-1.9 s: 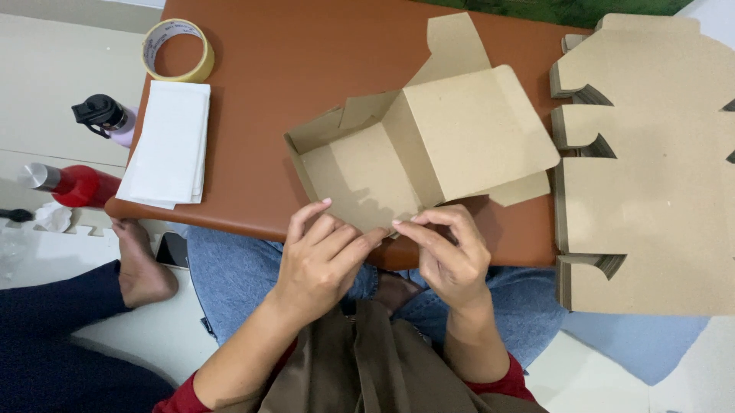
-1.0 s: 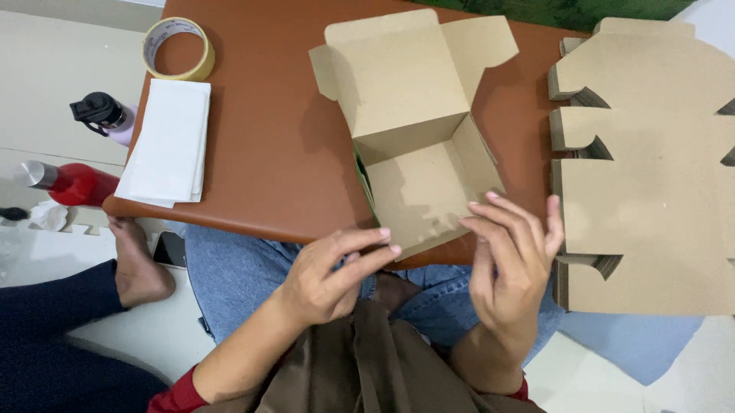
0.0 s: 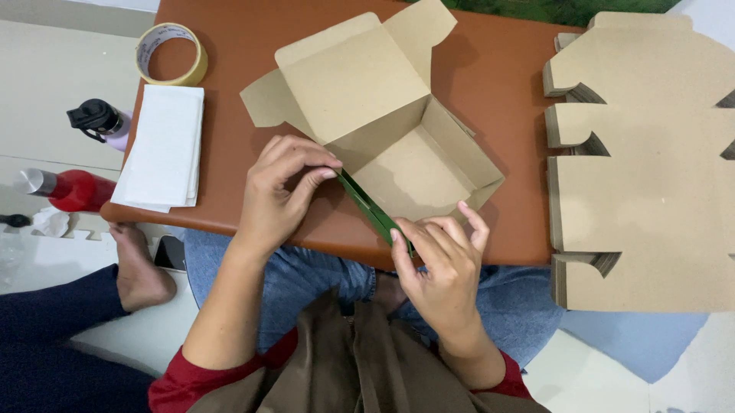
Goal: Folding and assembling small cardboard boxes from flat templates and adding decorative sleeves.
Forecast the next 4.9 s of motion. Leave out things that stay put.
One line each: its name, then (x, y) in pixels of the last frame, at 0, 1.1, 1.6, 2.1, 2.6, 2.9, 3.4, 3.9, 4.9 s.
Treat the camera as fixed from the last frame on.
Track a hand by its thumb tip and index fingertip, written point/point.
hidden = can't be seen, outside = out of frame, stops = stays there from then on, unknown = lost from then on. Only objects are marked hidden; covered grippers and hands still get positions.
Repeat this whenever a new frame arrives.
green and kraft floral cardboard box: (393, 140) (398, 140) (412, 123) stops
left hand: (338, 165)/(342, 164) (378, 269)/(371, 202) (356, 211)/(358, 196) (108, 206)/(115, 188) (115, 212)/(105, 179) (143, 199)/(96, 148) (122, 212)/(126, 196) (122, 212)/(106, 187) (134, 199)/(111, 175)
right hand: (395, 230)/(392, 223) (464, 226)/(475, 200) (449, 207)/(462, 197) (177, 223)/(160, 219) (151, 192)/(148, 192) (149, 193)/(147, 197) (179, 201)/(166, 201) (154, 218)/(147, 206) (164, 194)/(162, 192)

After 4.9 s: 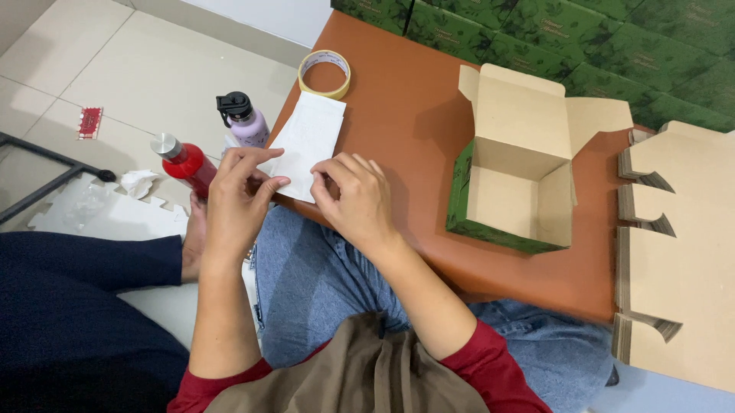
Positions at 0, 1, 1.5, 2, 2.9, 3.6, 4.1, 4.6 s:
green and kraft floral cardboard box: (517, 172) (517, 172) (517, 172) (517, 172) (555, 175) (548, 204) (548, 201) (563, 202)
white paper napkin: (305, 149) (353, 146) (561, 177) (522, 205) (577, 216) stops
left hand: (290, 176)/(283, 153) (340, 139)/(310, 67) (500, 166)/(517, 143) (474, 181)/(487, 183) (484, 91)/(483, 83) (472, 189)/(484, 153) (475, 204)/(486, 158) (492, 199)/(514, 164)
right hand: (317, 177)/(314, 176) (406, 163)/(396, 146) (595, 186)/(585, 182) (531, 185)/(536, 200) (668, 162)/(671, 128) (606, 225)/(615, 197) (591, 234)/(608, 191) (601, 225)/(628, 184)

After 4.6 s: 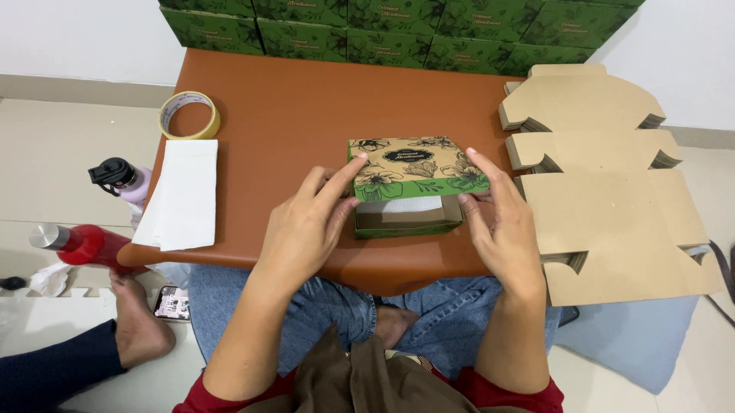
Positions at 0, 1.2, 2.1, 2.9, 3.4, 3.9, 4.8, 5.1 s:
green and kraft floral cardboard box: (410, 186) (402, 177) (384, 163) outside outside outside hidden hidden
left hand: (356, 200)/(365, 161) (360, 214)/(363, 206) (337, 199)/(349, 192) outside outside outside (393, 224)/(395, 189) (395, 226)/(398, 190)
right hand: (464, 193)/(469, 150) (454, 208)/(451, 204) (445, 199)/(441, 190) outside outside outside (401, 223)/(400, 190) (403, 223)/(404, 192)

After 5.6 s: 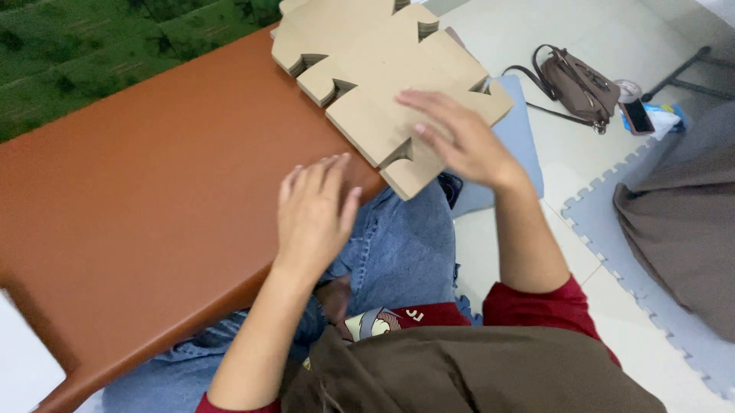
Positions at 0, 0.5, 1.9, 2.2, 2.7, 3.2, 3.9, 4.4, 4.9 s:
flat cardboard box template: (385, 75) (391, 76) (270, 165) (182, 200) (183, 185) (180, 187) (179, 186) (192, 204) (214, 219)
left hand: (359, 194)/(349, 158) (430, 192)/(408, 161) (210, 292)/(246, 244) (171, 327)/(179, 308) (157, 286)/(135, 295) (142, 284)/(145, 273) (147, 279)/(131, 263) (198, 327)/(148, 278) (130, 304)/(113, 326)
right hand: (418, 128)/(395, 102) (490, 136)/(475, 92) (376, 188)/(370, 189) (290, 226)/(284, 231) (266, 197)/(253, 177) (208, 268)/(200, 227) (254, 240)/(244, 195) (292, 265)/(258, 197) (308, 195)/(318, 183)

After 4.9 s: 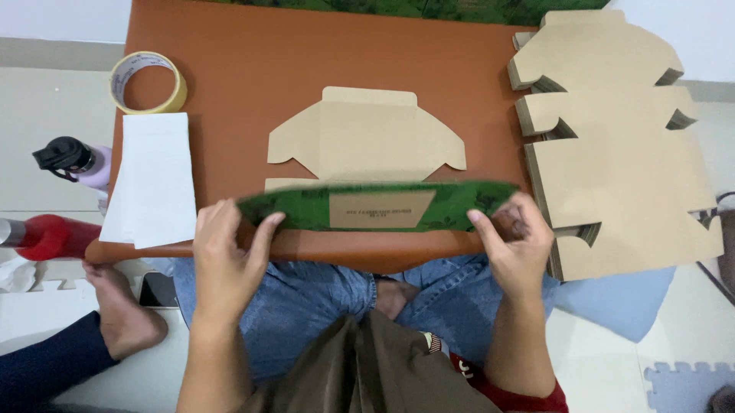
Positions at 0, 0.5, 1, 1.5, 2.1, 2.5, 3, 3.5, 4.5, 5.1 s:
flat cardboard box template: (370, 178) (359, 164) (358, 165) (362, 165) (361, 170) (355, 168) (359, 168) (356, 169) (389, 171) (333, 179)
left hand: (281, 215)/(259, 226) (281, 188)/(252, 160) (271, 190)/(269, 179) (328, 245)/(274, 184) (367, 199)/(343, 144) (369, 199)/(351, 151) (368, 198)/(353, 152) (367, 199)/(377, 159) (306, 199)/(293, 161) (296, 203)/(315, 148)
right hand: (472, 214)/(490, 211) (400, 209)/(406, 171) (274, 254)/(278, 189) (417, 184)/(424, 139) (371, 270)/(379, 221) (407, 226)/(428, 179) (389, 147)/(408, 115) (410, 257)/(420, 206) (523, 158)/(553, 131) (341, 230)/(338, 193)

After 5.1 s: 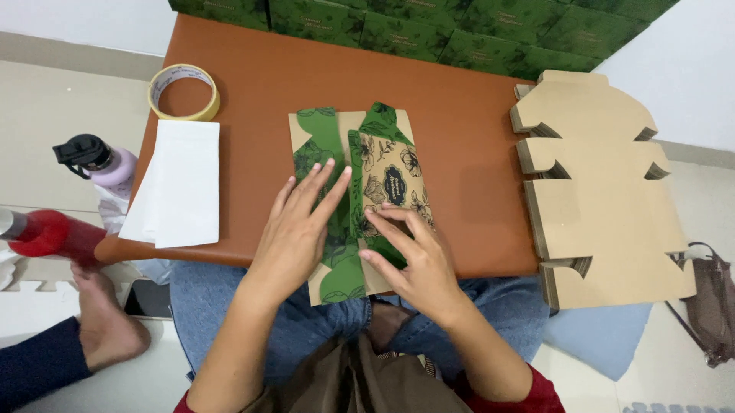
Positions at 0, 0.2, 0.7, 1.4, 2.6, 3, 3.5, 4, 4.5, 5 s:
flat cardboard box template: (362, 201) (357, 200) (360, 204) (355, 203) (387, 142) (394, 160) (397, 163) (395, 163) (389, 160) (384, 159)
left hand: (321, 220)/(349, 170) (320, 222)/(350, 200) (322, 224)/(347, 202) (320, 224)/(344, 187) (384, 232)/(386, 182) (382, 266)/(387, 260) (396, 284)/(400, 239) (407, 264)/(402, 252) (407, 246)/(435, 207) (412, 252)/(408, 222)
right hand: (366, 248)/(367, 213) (379, 262)/(369, 219) (372, 157)/(380, 122) (371, 278)/(392, 210) (453, 204)/(450, 183) (475, 278)/(467, 263) (414, 312)/(425, 275) (436, 260)/(434, 247) (439, 261)/(432, 237) (445, 207)/(428, 173)

